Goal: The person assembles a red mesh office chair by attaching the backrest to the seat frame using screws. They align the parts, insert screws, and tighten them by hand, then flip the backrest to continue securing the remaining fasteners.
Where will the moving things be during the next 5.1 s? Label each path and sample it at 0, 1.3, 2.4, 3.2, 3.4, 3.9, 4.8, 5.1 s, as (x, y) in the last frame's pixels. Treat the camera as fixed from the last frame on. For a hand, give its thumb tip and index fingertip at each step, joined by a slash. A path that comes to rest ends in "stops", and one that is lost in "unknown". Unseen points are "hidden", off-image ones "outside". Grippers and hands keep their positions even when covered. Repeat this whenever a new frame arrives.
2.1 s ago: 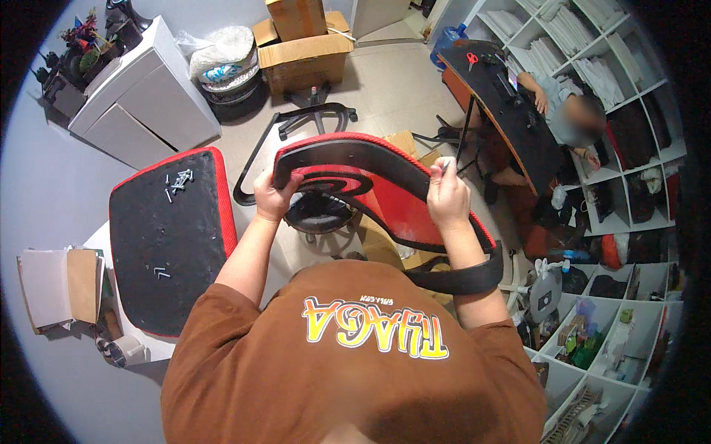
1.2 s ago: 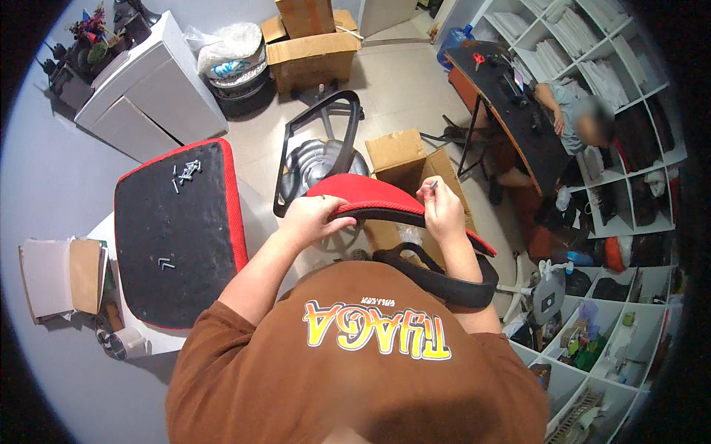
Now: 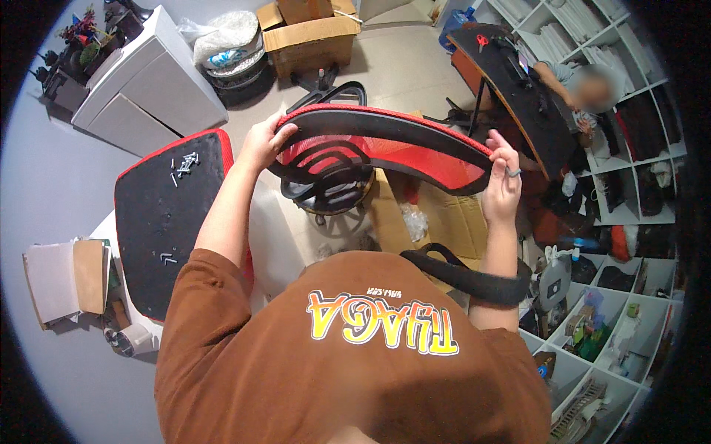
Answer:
red mesh chair backrest: (383, 150) (411, 143) (392, 132) (364, 124) (367, 127) (370, 128) (379, 128) (374, 122)
black plastic loop armrest: (472, 280) (456, 117) (426, 110) (240, 155) (204, 153) (200, 75) (282, 57) (289, 64)
metal hex key: (513, 173) hidden (524, 145) (499, 124) (499, 125) (501, 128) (507, 141) (455, 114)
left hand: (294, 127)/(289, 120) (388, 149)/(380, 129) (357, 109)/(361, 100) (107, 152)/(149, 124) (110, 249)/(122, 186) (212, 13)/(214, 11) (313, 50)/(297, 57) (318, 50)/(306, 58)
right hand: (500, 156)/(490, 150) (471, 116)/(476, 92) (517, 139)/(498, 121) (487, 113)/(471, 107) (488, 112)/(469, 107) (491, 116)/(473, 112) (504, 128)/(488, 117) (416, 116)/(402, 102)

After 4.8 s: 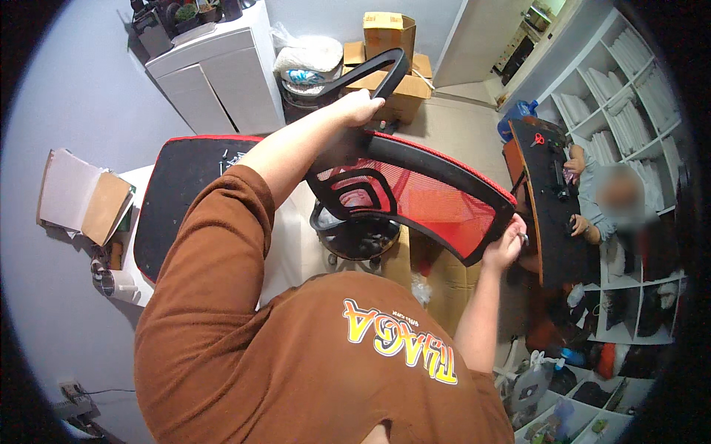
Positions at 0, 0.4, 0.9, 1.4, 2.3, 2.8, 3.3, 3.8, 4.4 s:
red mesh chair backrest: (417, 194) (414, 188) (415, 191) (467, 142) (424, 177) (420, 181) (409, 176) (410, 197) (407, 116)
black plastic loop armrest: (355, 100) (360, 109) (366, 106) (351, 124) (355, 107) (349, 127) (350, 115) (356, 109) (289, 182)
metal hex key: (523, 238) (482, 203) hidden hidden (366, 136) (360, 136) hidden hidden hidden
left hand: (384, 104)/(368, 105) (388, 106)/(376, 109) (399, 103)/(391, 108) (406, 85)/(400, 92) (378, 94)/(375, 97) (344, 158)/(338, 120) (344, 154)/(338, 118) (338, 159)/(336, 117) (302, 122)/(292, 122)
right hand: (525, 226)/(513, 212) (450, 195)/(442, 180) (366, 146)/(385, 127) (392, 128)/(404, 112) (358, 144)/(376, 135) (349, 141)/(368, 138) (398, 222)/(389, 222) (431, 221)/(421, 216) (502, 95)/(495, 88)

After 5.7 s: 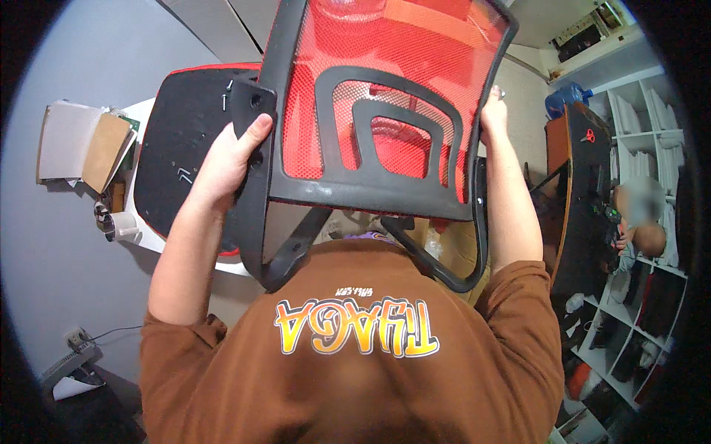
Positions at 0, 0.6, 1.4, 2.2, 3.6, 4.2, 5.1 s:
red mesh chair backrest: (383, 105) (389, 102) (389, 113) (425, 123) (452, 134) (448, 127) (453, 128)
black plastic loop armrest: (258, 189) (272, 179) (279, 179) (325, 191) (348, 205) (344, 203) (361, 198)
metal hex key: (501, 93) (490, 105) (504, 111) hidden (385, 135) (386, 125) (411, 124)
left hand: (269, 110)/(277, 119) (291, 105)/(292, 116) (297, 109)/(301, 121) (346, 141)/(344, 149) (374, 160)/(360, 154) (366, 160)/(348, 153) (357, 142)/(372, 152)
right hand: (495, 85)/(479, 97) (486, 97)/(478, 109) (496, 101)/(493, 118) (527, 121)/(522, 130) (371, 141)/(369, 152) (362, 146)/(381, 149) (377, 136)/(406, 145)

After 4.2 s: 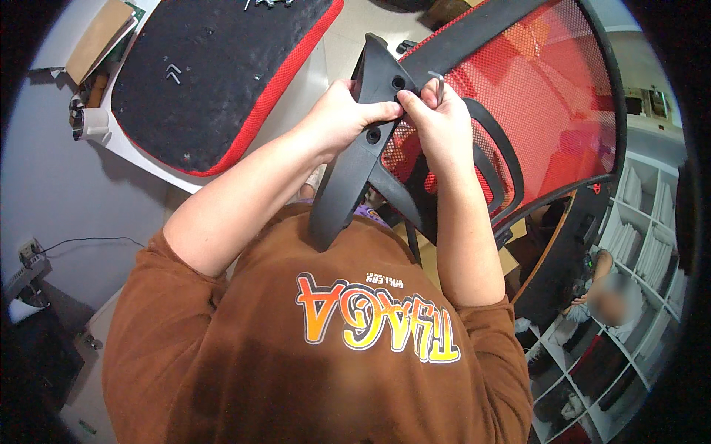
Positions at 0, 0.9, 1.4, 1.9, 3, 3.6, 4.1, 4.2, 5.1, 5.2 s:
red mesh chair backrest: (505, 117) (516, 121) (513, 118) (510, 112) (510, 116) (515, 117) (509, 128) (513, 131) (514, 124) (515, 125)
black plastic loop armrest: (358, 150) (382, 152) (372, 146) (377, 148) (371, 150) (372, 151) (355, 152) (353, 152) (372, 155) (374, 155)
metal hex key: (439, 83) (470, 95) (462, 95) (465, 91) (469, 91) (474, 94) stops
left hand: (404, 111)/(380, 97) (401, 88)/(413, 105) (389, 94)/(395, 105) (402, 98)/(405, 107) (404, 95)/(404, 109) (408, 106)/(409, 114) (378, 99)/(389, 109) (377, 98)/(387, 109) (406, 101)/(405, 116) (410, 104)/(408, 118)
right hand: (402, 95)/(423, 106) (425, 90)/(454, 114) (418, 91)/(446, 114) (425, 80)/(448, 108) (425, 88)/(453, 111) (431, 94)/(455, 107) (428, 92)/(456, 110) stops

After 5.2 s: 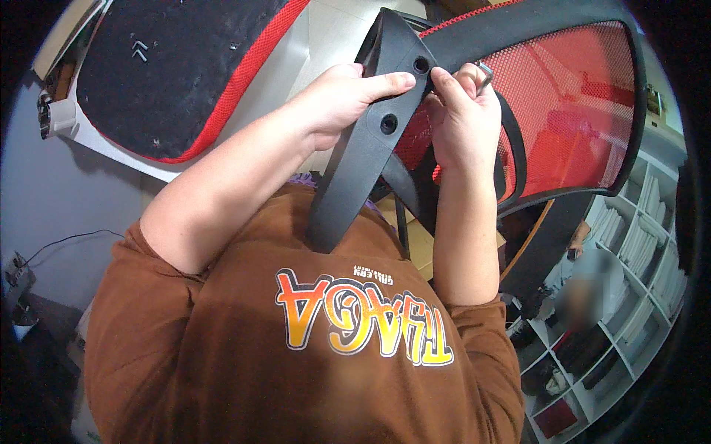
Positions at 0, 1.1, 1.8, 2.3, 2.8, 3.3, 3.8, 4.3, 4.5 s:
red mesh chair backrest: (530, 113) (531, 122) (530, 121) (540, 127) (536, 124) (514, 114) (502, 67) (490, 54) (490, 55)
black plastic loop armrest: (369, 135) (365, 145) (368, 145) (379, 148) (381, 142) (385, 127) (365, 115) stops
metal hex key: (487, 75) (482, 81) (487, 86) (500, 88) (492, 85) hidden hidden hidden hidden
left hand: (413, 79)/(408, 95) (408, 91)/(403, 100) (416, 94)/(410, 101) (426, 96)/(421, 103) (430, 91)/(421, 99) (424, 87)/(412, 92) (395, 82)/(390, 89) (388, 80)/(386, 86) (388, 81)/(386, 86)
right hand: (435, 68)/(465, 93) (432, 77)/(459, 102) (438, 81)/(466, 104) (449, 85)/(478, 106) (450, 81)/(476, 110) outside outside outside outside

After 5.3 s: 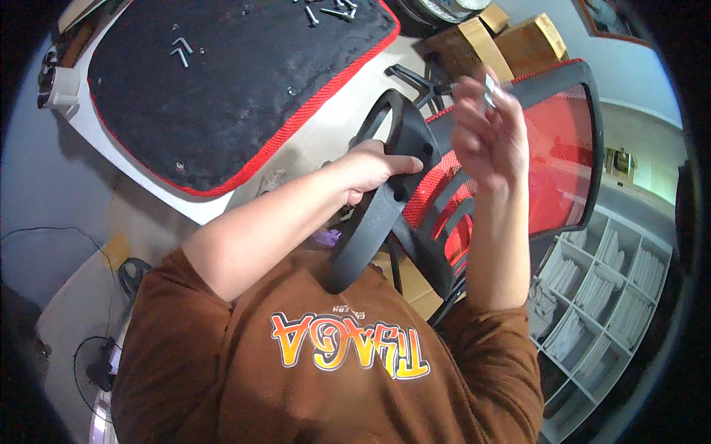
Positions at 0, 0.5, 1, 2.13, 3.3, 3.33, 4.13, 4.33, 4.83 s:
red mesh chair backrest: (505, 172) (515, 205) (512, 201) (507, 187) (509, 198) (510, 193) stops
black plastic loop armrest: (383, 194) (388, 198) (381, 201) (379, 203) (380, 209) (381, 204) stops
silver screw: (489, 100) (489, 224) (428, 193) (407, 199) (402, 203) (403, 197) stops
silver screw: hidden hidden hidden (429, 205) (429, 219) (429, 212) (437, 191) (439, 190) (444, 160)
right hand: (499, 91)/(484, 68) (483, 221)/(491, 221) (424, 196)/(434, 193) (418, 210)/(418, 198) (408, 210)/(409, 200) (408, 208)/(410, 198) (436, 198)/(450, 188) (435, 197)/(444, 189) (451, 163)/(455, 159)

